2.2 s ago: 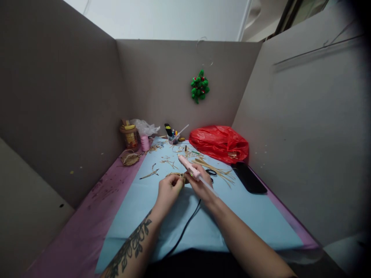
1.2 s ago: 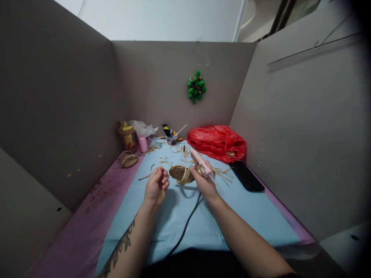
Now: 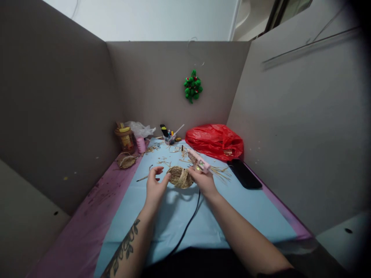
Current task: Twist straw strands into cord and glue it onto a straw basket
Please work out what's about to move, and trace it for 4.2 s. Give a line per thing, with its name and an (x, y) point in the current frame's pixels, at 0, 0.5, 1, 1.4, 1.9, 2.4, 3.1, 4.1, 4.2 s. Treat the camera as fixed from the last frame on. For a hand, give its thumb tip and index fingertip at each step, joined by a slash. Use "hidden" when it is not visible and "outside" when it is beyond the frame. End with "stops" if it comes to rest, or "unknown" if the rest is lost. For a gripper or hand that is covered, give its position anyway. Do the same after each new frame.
woven straw basket with wide handle: (180, 177) (158, 165) (154, 164) (174, 172) (175, 174) (175, 175) stops
pink hot glue gun: (200, 162) (198, 162) (167, 185) (179, 189) stops
left hand: (170, 174)/(164, 169) (154, 169)/(150, 170) (153, 170)/(148, 173) (170, 174)/(167, 176) (174, 176)/(174, 178) stops
right hand: (189, 169)/(191, 169) (191, 168)/(194, 162) (175, 182)/(175, 176) (186, 170)/(185, 169) (182, 174)/(182, 173) (181, 175)/(181, 176) (182, 177)/(181, 180) (187, 171)/(187, 174) (184, 175)/(184, 177)

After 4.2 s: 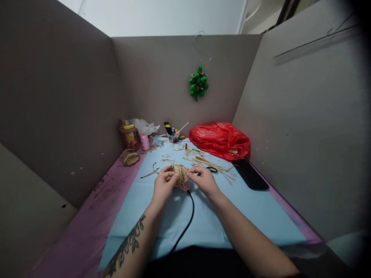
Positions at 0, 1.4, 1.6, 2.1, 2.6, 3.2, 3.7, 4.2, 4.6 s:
left hand: (178, 175)/(179, 177) (182, 177)/(181, 177) (180, 175)/(181, 178) (179, 174)/(181, 178) (179, 174)/(181, 178) (175, 172)/(177, 175) (172, 169)/(174, 173) unknown
right hand: (188, 173)/(188, 175) (186, 173)/(187, 178) (186, 174)/(187, 178) (184, 174)/(185, 179) (185, 174)/(186, 179) (198, 163)/(198, 167) (195, 168)/(198, 172) (187, 171)/(189, 168) (191, 170)/(193, 169)

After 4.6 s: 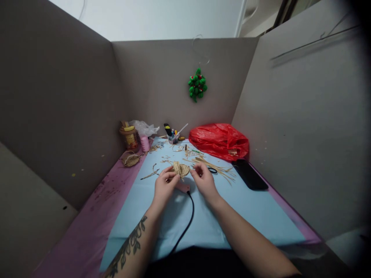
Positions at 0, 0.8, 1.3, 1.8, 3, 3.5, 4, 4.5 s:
woven straw basket with wide handle: (180, 170) (182, 171) (181, 172) (180, 171) (152, 153) (154, 156) (157, 158) (160, 161)
pink hot glue gun: (181, 187) (181, 187) (181, 187) (181, 187) (181, 187) (168, 183) (175, 169) (176, 169)
left hand: (179, 176)/(180, 176) (182, 180)/(183, 175) (180, 178)/(182, 175) (180, 179)/(183, 176) (154, 160)/(153, 157) (154, 162)/(154, 159) (158, 164)/(159, 162) (162, 167)/(164, 164)
right hand: (190, 170)/(192, 170) (191, 172)/(189, 173) (190, 173)/(187, 175) (189, 173)/(187, 177) (190, 158)/(188, 158) (176, 191)/(176, 177) (179, 177)/(179, 182) (178, 176)/(178, 182)

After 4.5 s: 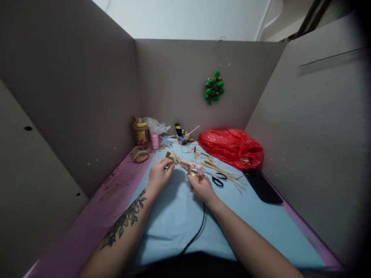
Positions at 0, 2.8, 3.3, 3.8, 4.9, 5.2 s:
woven straw basket with wide handle: (171, 159) (172, 159) (172, 158) (170, 158) (180, 162) (183, 164)
pink hot glue gun: (194, 169) hidden hidden (191, 173) (178, 194) (178, 194)
left hand: (173, 165)/(175, 163) (173, 165)/(174, 162) (173, 165)/(174, 162) (172, 166)/(175, 163) (180, 170)/(181, 167) (182, 172)/(184, 169)

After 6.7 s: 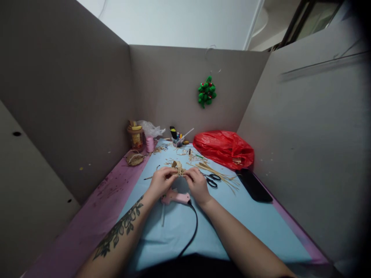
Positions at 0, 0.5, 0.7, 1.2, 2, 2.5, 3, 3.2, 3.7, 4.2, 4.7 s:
woven straw basket with wide handle: (177, 168) (177, 169) (177, 169) (178, 168) (178, 168) (178, 167) (176, 168) (176, 168) (177, 167) (185, 168) (184, 170)
left hand: (176, 176)/(179, 173) (177, 176)/(179, 174) (177, 176)/(179, 173) (177, 176)/(179, 173) (177, 176)/(179, 174) (177, 176)/(179, 173) (177, 177)/(180, 175) (177, 176)/(181, 175) (178, 177)/(181, 175) (172, 173)/(175, 170) (163, 165)/(159, 168)
right hand: (186, 175)/(183, 176) (187, 174)/(183, 177) (186, 175)/(182, 176) (186, 178)/(181, 176) (187, 177)/(182, 175) (188, 173)/(187, 175) (185, 175)/(185, 175) (185, 175)/(185, 175) (187, 171)/(189, 171) (194, 168)/(198, 166) (195, 169)/(198, 166)

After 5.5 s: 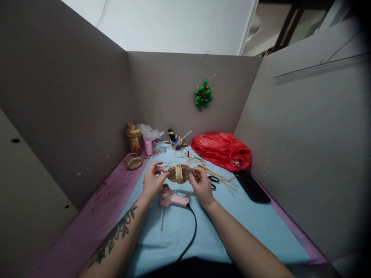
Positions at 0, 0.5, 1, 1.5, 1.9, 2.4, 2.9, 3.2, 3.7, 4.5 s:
woven straw basket with wide handle: (180, 174) (181, 173) (187, 166) (170, 170) (162, 167) (160, 166) (167, 171) stops
black-handled scissors: (213, 181) (213, 181) (213, 181) (213, 181) (209, 180) (209, 179) (186, 174) (184, 174) stops
left hand: (169, 173)/(163, 164) (164, 169)/(162, 164) (128, 160)/(129, 164) (170, 173)/(167, 170) (165, 170)/(162, 166) (162, 171)/(162, 164) (171, 174)/(171, 169) stops
right hand: (191, 176)/(192, 170) (192, 174)/(194, 169) (198, 170)/(201, 166) (201, 167)/(200, 168) (211, 182)/(211, 180) (210, 181)/(214, 181) (183, 185)/(187, 175) (183, 185)/(187, 174) (183, 185)/(188, 178) (182, 182)/(189, 180)

